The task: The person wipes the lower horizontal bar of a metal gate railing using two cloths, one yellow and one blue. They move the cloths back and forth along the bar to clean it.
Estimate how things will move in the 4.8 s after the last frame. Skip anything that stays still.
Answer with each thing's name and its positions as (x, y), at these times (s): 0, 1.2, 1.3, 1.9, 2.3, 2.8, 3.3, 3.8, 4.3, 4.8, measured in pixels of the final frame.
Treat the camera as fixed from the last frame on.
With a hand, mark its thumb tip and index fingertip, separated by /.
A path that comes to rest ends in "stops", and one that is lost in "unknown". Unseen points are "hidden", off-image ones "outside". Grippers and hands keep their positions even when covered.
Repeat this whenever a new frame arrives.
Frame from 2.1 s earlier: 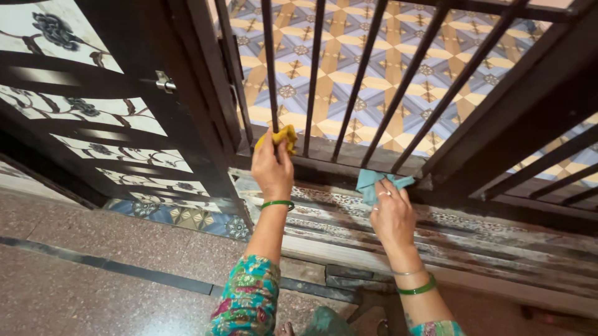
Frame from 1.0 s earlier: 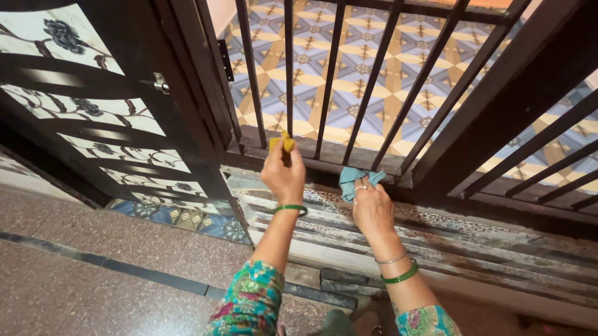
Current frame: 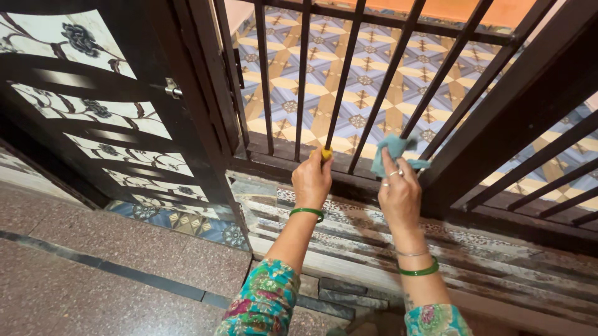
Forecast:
yellow cloth: (326, 153) (345, 160) (343, 161) (344, 178) (321, 171) (263, 159) (209, 141) (246, 157) (250, 126) (272, 122)
light blue cloth: (396, 154) (414, 186) (416, 189) (408, 196) (384, 190) (340, 172) stops
left hand: (330, 158)/(323, 148) (356, 167)/(349, 157) (354, 170)/(348, 157) (363, 196)/(365, 175) (338, 183)/(334, 170) (273, 167)/(268, 157) (229, 149)/(220, 133) (244, 153)/(235, 142) (254, 128)/(246, 119) (274, 132)/(264, 113)
right hand: (387, 178)/(385, 148) (403, 194)/(411, 175) (403, 202)/(407, 184) (398, 213)/(401, 196) (369, 203)/(374, 182) (339, 189)/(333, 173) (334, 190)/(331, 171) (336, 190)/(331, 172) (329, 194)/(333, 172) (334, 202)/(335, 172)

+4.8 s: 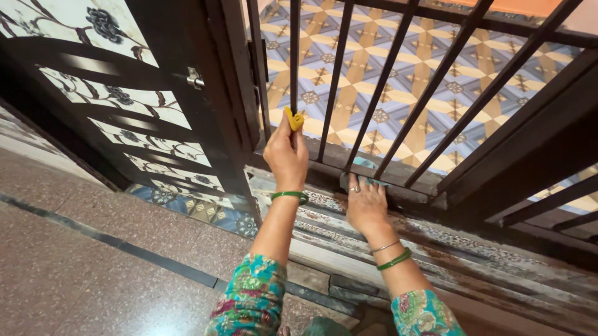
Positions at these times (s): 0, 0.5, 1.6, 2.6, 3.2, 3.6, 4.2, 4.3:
yellow cloth: (294, 119) (284, 145) (325, 154) (336, 159) stops
light blue cloth: (360, 174) (359, 174) (371, 187) (437, 155) (423, 184) (482, 162) (479, 205) (529, 206)
left hand: (296, 129)/(286, 109) (296, 151)/(285, 135) (334, 167)/(325, 144) (343, 167)/(343, 149) (344, 167)/(342, 152) stops
right hand: (352, 203)/(355, 171) (347, 205)/(354, 173) (364, 205)/(363, 188) (438, 175)/(441, 151) (429, 205)/(427, 179) (480, 181)/(509, 140) (496, 227)/(523, 205) (516, 219)/(540, 202)

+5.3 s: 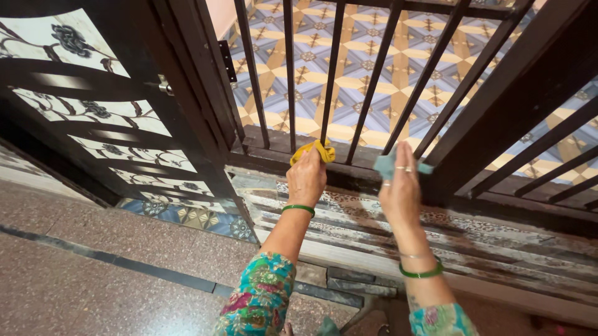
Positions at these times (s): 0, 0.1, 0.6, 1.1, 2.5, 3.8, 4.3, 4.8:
yellow cloth: (314, 152) (314, 152) (313, 154) (312, 156) (286, 156) (240, 153) (266, 118) (268, 139)
light blue cloth: (397, 166) (386, 171) (383, 175) (451, 195) (430, 183) (429, 184) (431, 184) (413, 181)
left hand: (322, 160)/(317, 145) (320, 160)/(317, 145) (315, 161)/(313, 140) (315, 163)/(310, 142) (302, 167)/(295, 161) (246, 162)/(239, 149) (268, 124)/(262, 116) (267, 148)/(259, 132)
right hand: (390, 177)/(397, 145) (381, 182)/(392, 153) (378, 186)/(386, 160) (454, 202)/(479, 193) (392, 193)/(407, 178) (390, 198)/(406, 184) (388, 199)/(406, 182) (417, 188)/(422, 172)

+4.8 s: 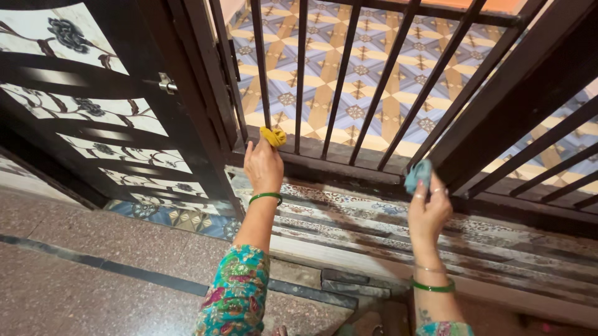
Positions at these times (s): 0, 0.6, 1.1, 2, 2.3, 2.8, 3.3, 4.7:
yellow cloth: (273, 136) (268, 137) (309, 123) (337, 125) (333, 137) (338, 149) (367, 135) (368, 165)
light blue cloth: (419, 176) (408, 182) (402, 139) (472, 130) (436, 155) (438, 166) (430, 156) (413, 179)
left hand: (272, 146)/(264, 129) (274, 149)/(258, 130) (303, 130)/(295, 121) (329, 136)/(319, 111) (325, 148)/(320, 124) (337, 159)/(336, 135) (361, 144)/(354, 118) (368, 180)/(373, 156)
right hand: (423, 184)/(428, 167) (409, 181)/(414, 171) (394, 139)/(402, 133) (440, 154)/(446, 133) (417, 167)/(423, 154) (423, 180)/(450, 159) (413, 154)/(423, 153) (402, 191)/(404, 186)

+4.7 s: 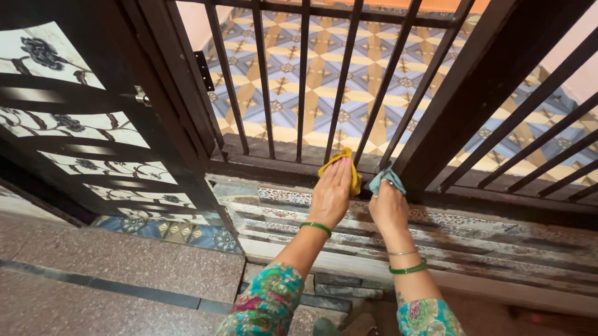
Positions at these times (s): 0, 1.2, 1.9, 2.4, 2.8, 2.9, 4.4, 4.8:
yellow cloth: (342, 168) (255, 162) (210, 153) (215, 160) (240, 132) (247, 133) (278, 153) (353, 165)
light blue cloth: (387, 180) (385, 184) (387, 184) (388, 183) (386, 187) (387, 187) (400, 157) (395, 191)
left hand: (342, 182)/(346, 159) (253, 168)/(244, 153) (215, 161)/(214, 146) (219, 173)/(219, 159) (240, 146)/(228, 122) (244, 147)/(232, 121) (277, 165)/(272, 147) (358, 182)/(364, 174)
right hand: (377, 193)/(379, 188) (374, 197)/(378, 189) (374, 196)/(380, 188) (375, 195)/(382, 184) (370, 200)/(380, 187) (370, 200)/(382, 187) (391, 165)/(394, 151) (391, 206)/(391, 188)

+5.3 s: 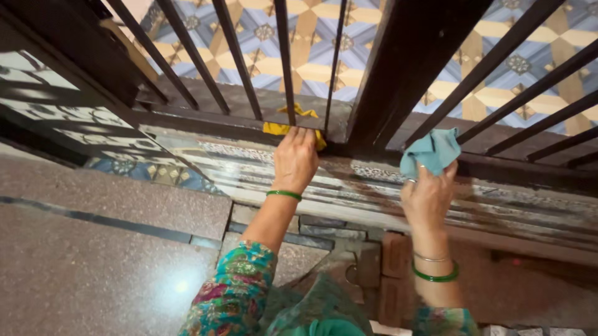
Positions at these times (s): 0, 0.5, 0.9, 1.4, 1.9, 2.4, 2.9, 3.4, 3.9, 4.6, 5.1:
yellow cloth: (294, 128) (291, 130) (292, 129) (284, 128) (328, 156) (399, 152) (385, 143) (380, 141) (374, 145) (379, 137) (387, 134)
light blue cloth: (431, 152) (426, 151) (428, 164) (474, 167) (539, 154) (498, 163) (532, 154) (544, 172) outside outside outside
left hand: (309, 142)/(311, 129) (305, 145)/(308, 132) (307, 143)/(310, 133) (303, 144)/(305, 137) (332, 166)/(329, 161) (415, 165)/(417, 140) (413, 153)/(409, 155) (413, 148)/(409, 151) stops
right hand: (417, 177)/(416, 157) (417, 174)/(414, 157) (431, 186)/(433, 170) (452, 182)/(474, 152) (515, 175)/(528, 146) (486, 185)/(490, 158) (520, 177)/(523, 155) (525, 187)/(541, 159) (574, 168)/outside outside outside

